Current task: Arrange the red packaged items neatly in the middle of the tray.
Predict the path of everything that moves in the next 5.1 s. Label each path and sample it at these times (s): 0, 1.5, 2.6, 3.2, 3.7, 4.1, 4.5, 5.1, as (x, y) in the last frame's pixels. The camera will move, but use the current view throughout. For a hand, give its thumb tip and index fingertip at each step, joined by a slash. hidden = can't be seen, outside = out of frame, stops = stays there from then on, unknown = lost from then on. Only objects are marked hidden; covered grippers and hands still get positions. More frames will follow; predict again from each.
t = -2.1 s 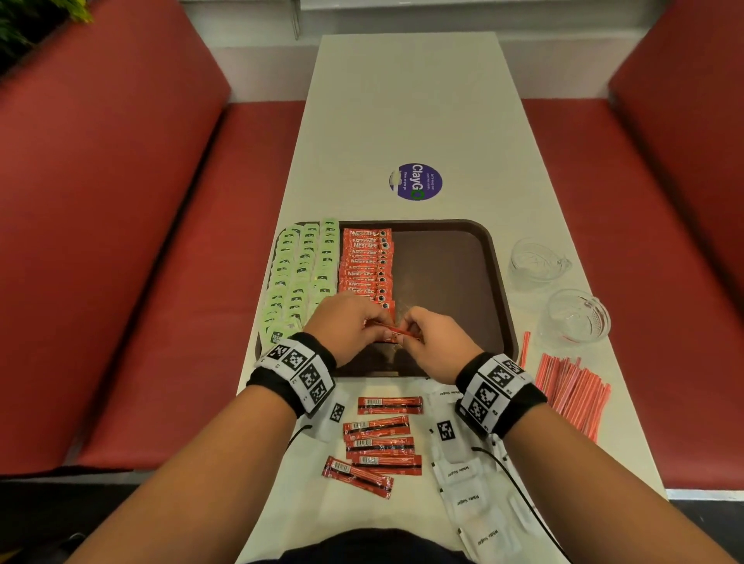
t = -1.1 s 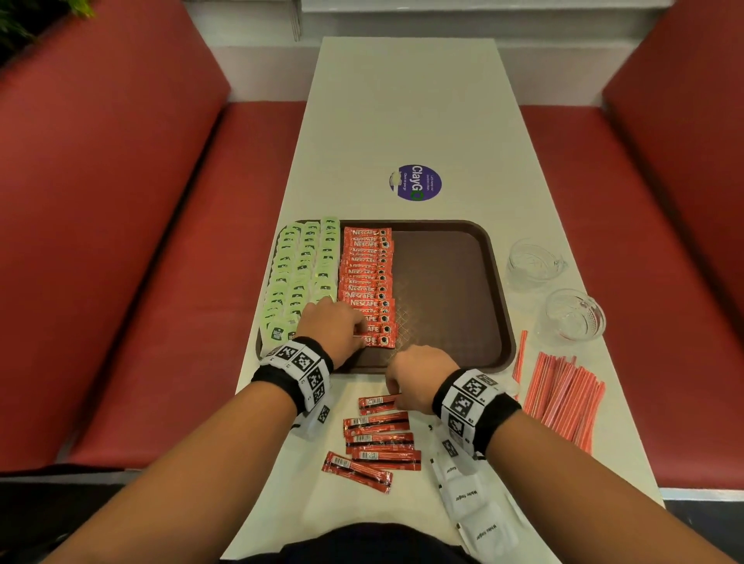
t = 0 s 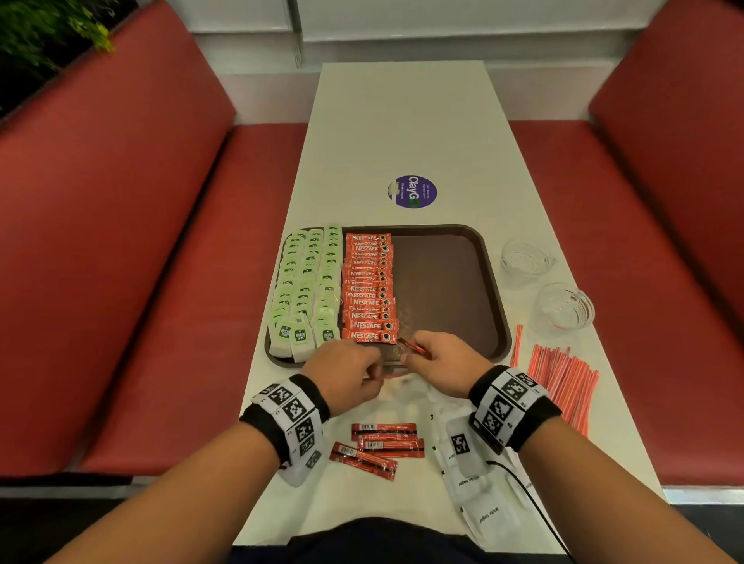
red Nescafe sachet: (416, 348) (416, 332) (376, 350) (378, 344) (373, 345) hidden hidden hidden
red Nescafe sachet: (392, 371) (380, 336) (375, 337) (375, 337) (375, 337) hidden hidden hidden
red Nescafe sachet: (384, 430) (384, 430) (384, 430) (378, 431) (375, 411) (372, 377) (383, 361) (375, 340)
red Nescafe sachet: (392, 448) (392, 448) (392, 448) (389, 449) hidden hidden hidden (404, 330)
left hand: (382, 379)/(376, 377) (374, 333)/(371, 330) (364, 343)/(360, 341) (371, 338)/(370, 331) (361, 357)/(355, 359) (371, 364)/(358, 372) (368, 350)/(365, 357) (368, 335)/(370, 333)
right hand: (401, 354)/(416, 365) (413, 337)/(413, 341) (402, 363)/(404, 345) (390, 454)/(379, 409) (387, 411)/(387, 409) (380, 379)/(376, 372) (376, 368)/(386, 350) (387, 333)/(394, 337)

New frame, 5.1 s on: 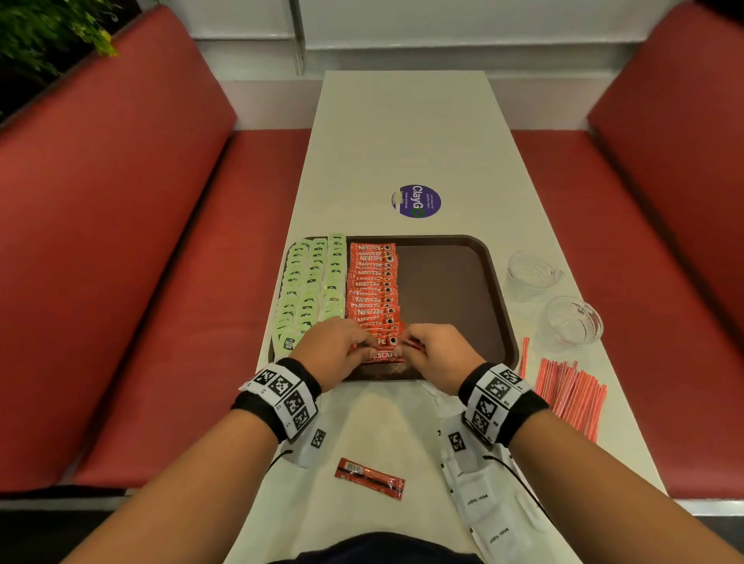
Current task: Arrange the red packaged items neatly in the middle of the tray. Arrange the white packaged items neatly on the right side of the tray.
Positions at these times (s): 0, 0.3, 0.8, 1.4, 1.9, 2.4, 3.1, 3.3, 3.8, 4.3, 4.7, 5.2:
red Nescafe sachet: (412, 344) (414, 344) (418, 344) (381, 365) (376, 367) (376, 367) (376, 367) (376, 367) hidden hidden hidden hidden
red Nescafe sachet: (370, 478) (370, 478) (370, 478) (370, 478) (364, 466) (380, 394) (337, 342) (338, 342) (370, 353) (382, 370) stops
bunch of white sugar packets: hidden hidden hidden hidden (460, 403) (460, 403) (460, 403) (460, 403) (460, 403) (460, 403) (475, 407) (477, 401)
left hand: (375, 349)/(376, 346) (370, 358)/(368, 352) (380, 353)/(376, 347) (369, 345)/(368, 345) (371, 360)/(369, 356) (379, 354)/(356, 379) (326, 337)/(326, 346) (326, 340)/(326, 348) (361, 349)/(358, 351) (379, 355)/(374, 346) (448, 406)/(454, 382) (443, 382)/(434, 388)
right hand: (395, 347)/(401, 351) (417, 326)/(423, 347) (426, 349)/(412, 341) (395, 384)/(399, 359) (375, 482)/(385, 457) (395, 399)/(402, 397) (380, 365)/(371, 318) (386, 362)/(367, 322) (414, 347)/(389, 302) (462, 368)/(458, 353) (478, 407)/(469, 384) (463, 405)/(466, 378)

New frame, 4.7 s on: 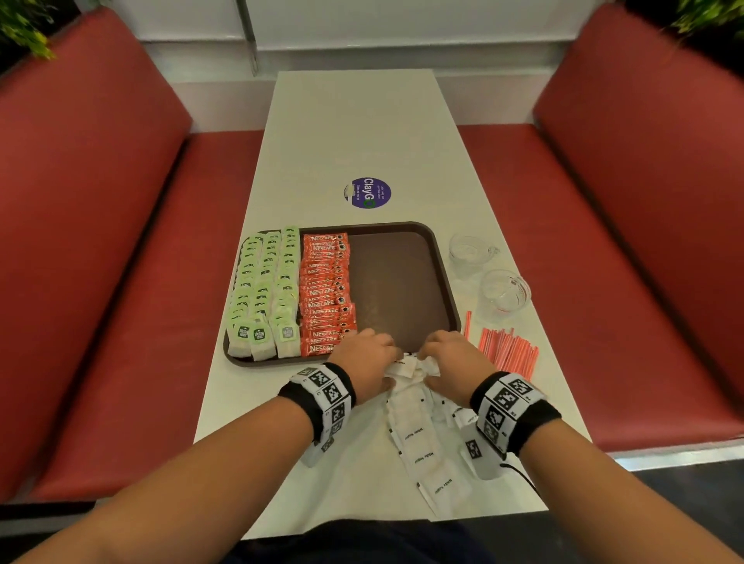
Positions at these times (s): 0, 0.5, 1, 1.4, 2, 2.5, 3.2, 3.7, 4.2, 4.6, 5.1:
white sugar packet: hidden hidden hidden hidden (389, 273) (402, 282) (368, 236) (372, 242) (375, 216) stops
white sugar packet: hidden hidden hidden hidden hidden hidden hidden hidden (394, 254) (391, 247) (368, 242)
bunch of white sugar packets: (412, 370) (411, 363) (356, 311) (337, 282) (444, 267) (437, 259) (421, 233) (422, 228) (423, 220) (423, 215) (428, 215)
left hand: (396, 377)/(403, 355) (389, 354)/(383, 361) (363, 313)/(365, 323) (343, 308)/(347, 297) (383, 288)/(384, 278) (394, 284)/(395, 282) (353, 234)/(348, 239) (367, 245)/(359, 241) (403, 233)/(404, 236) (387, 243)/(387, 242) (365, 239)/(359, 229)
right hand: (423, 375)/(416, 356) (408, 374)/(413, 351) (340, 357)/(372, 277) (344, 304)/(340, 285) (419, 293)/(405, 271) (408, 278)/(401, 273) (411, 254)/(405, 254) (409, 254)/(408, 251) (400, 245)/(401, 246) (401, 241)/(399, 238) (412, 241)/(406, 234)

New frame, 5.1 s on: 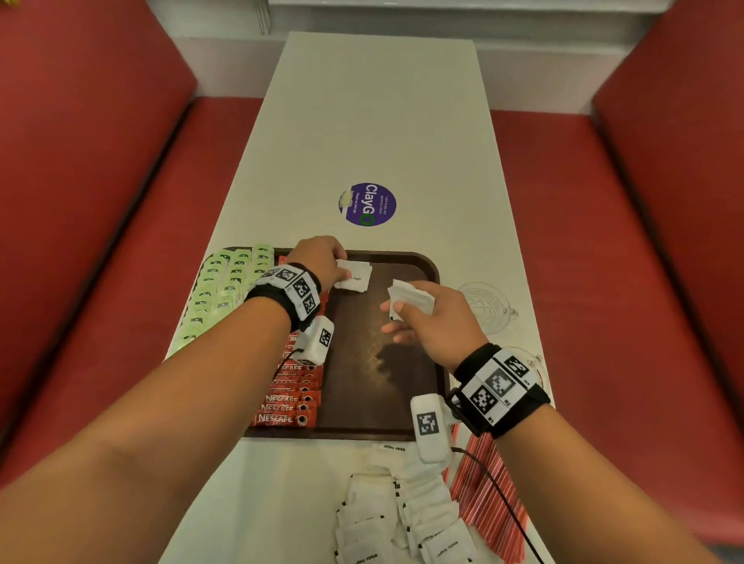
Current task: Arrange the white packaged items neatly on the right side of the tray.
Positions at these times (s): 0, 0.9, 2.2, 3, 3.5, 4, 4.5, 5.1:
white sugar packet: hidden (397, 293) (355, 283) (350, 290) (347, 295) hidden hidden hidden
white sugar packet: hidden hidden hidden (383, 304) (342, 275) (350, 292) (350, 301) (350, 301)
bunch of white sugar packets: (410, 299) (411, 294) (408, 303) (408, 294) (411, 298) (411, 305) (394, 302) (349, 277)
left hand: (349, 273)/(343, 259) (383, 247)/(379, 266) (351, 282)/(349, 270) (375, 295)/(379, 294) (331, 273)/(329, 264) (342, 292)/(335, 270) (354, 271)/(341, 267) (345, 280)/(335, 277)
right hand: (398, 302)/(391, 291) (392, 301)/(394, 286) (401, 305)/(406, 300) (392, 299)/(395, 290) (406, 299)/(403, 297) (416, 301)/(412, 295) (398, 296)/(402, 293) (397, 304)/(400, 294)

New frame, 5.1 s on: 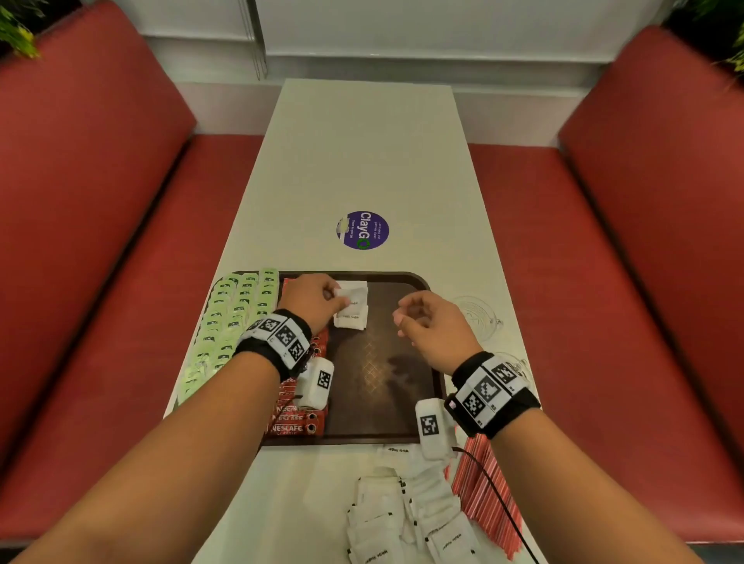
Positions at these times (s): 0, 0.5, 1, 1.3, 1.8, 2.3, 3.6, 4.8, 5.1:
bunch of white sugar packets: (351, 294) (352, 324) (351, 324) (351, 324) (351, 324) (351, 324) (351, 324) hidden hidden
white sugar packet: hidden hidden hidden hidden hidden hidden (377, 372) (354, 335) (355, 335)
bunch of white sugar packets: (401, 456) (401, 456) (401, 456) (417, 458) (411, 455) (400, 427) (422, 366) (414, 337) (410, 339)
left hand: (348, 298)/(339, 295) (348, 322)/(330, 304) (402, 425)/(399, 423) (411, 467)/(399, 448) (417, 472)/(395, 461) (397, 437)/(383, 450) (357, 354)/(363, 354) (344, 335)/(330, 318) (353, 338)/(351, 321)
right hand: (396, 316)/(399, 307) (404, 400)/(405, 389) (426, 481)/(415, 451) (443, 466)/(424, 447) (428, 449)/(415, 448) (399, 480)/(397, 407) (390, 376)/(393, 359) (406, 340)/(405, 332) (404, 339)/(403, 330)

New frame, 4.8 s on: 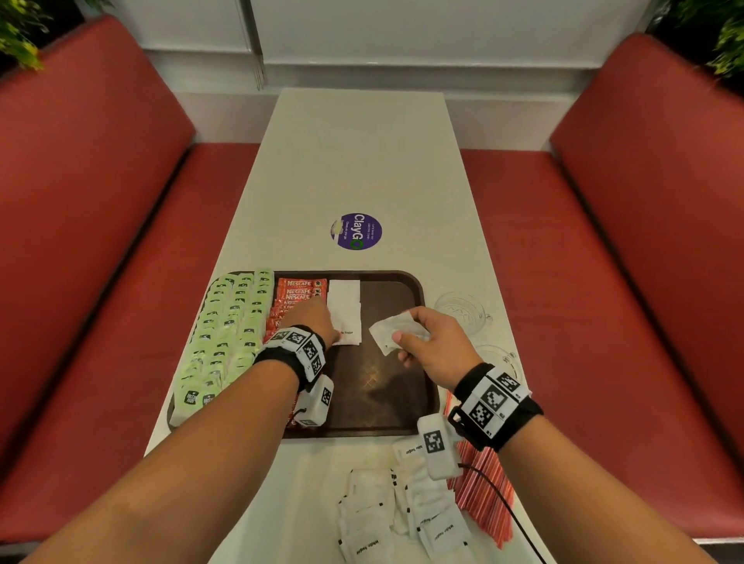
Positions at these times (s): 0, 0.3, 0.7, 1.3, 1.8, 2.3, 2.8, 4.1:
white sugar packet: (388, 335) (382, 336) (375, 327) (370, 317) (343, 343) (348, 342) (349, 349) (349, 349)
bunch of white sugar packets: (403, 330) (399, 332) (399, 327) (403, 324) (397, 328) (390, 331) (385, 327) (344, 357)
left hand: (337, 332)/(324, 315) (346, 335)/(344, 318) (377, 318)/(377, 318) (365, 324)/(367, 309) (337, 343)/(329, 325) (345, 340)/(332, 322) (378, 326)/(376, 323) (392, 406)/(384, 407)
right hand: (395, 333)/(394, 326) (394, 332)/(393, 324) (396, 324)/(388, 313) (379, 322)/(374, 315) (400, 324)/(399, 328) (393, 331)/(390, 323) (386, 326)/(385, 319) (428, 463)/(414, 452)

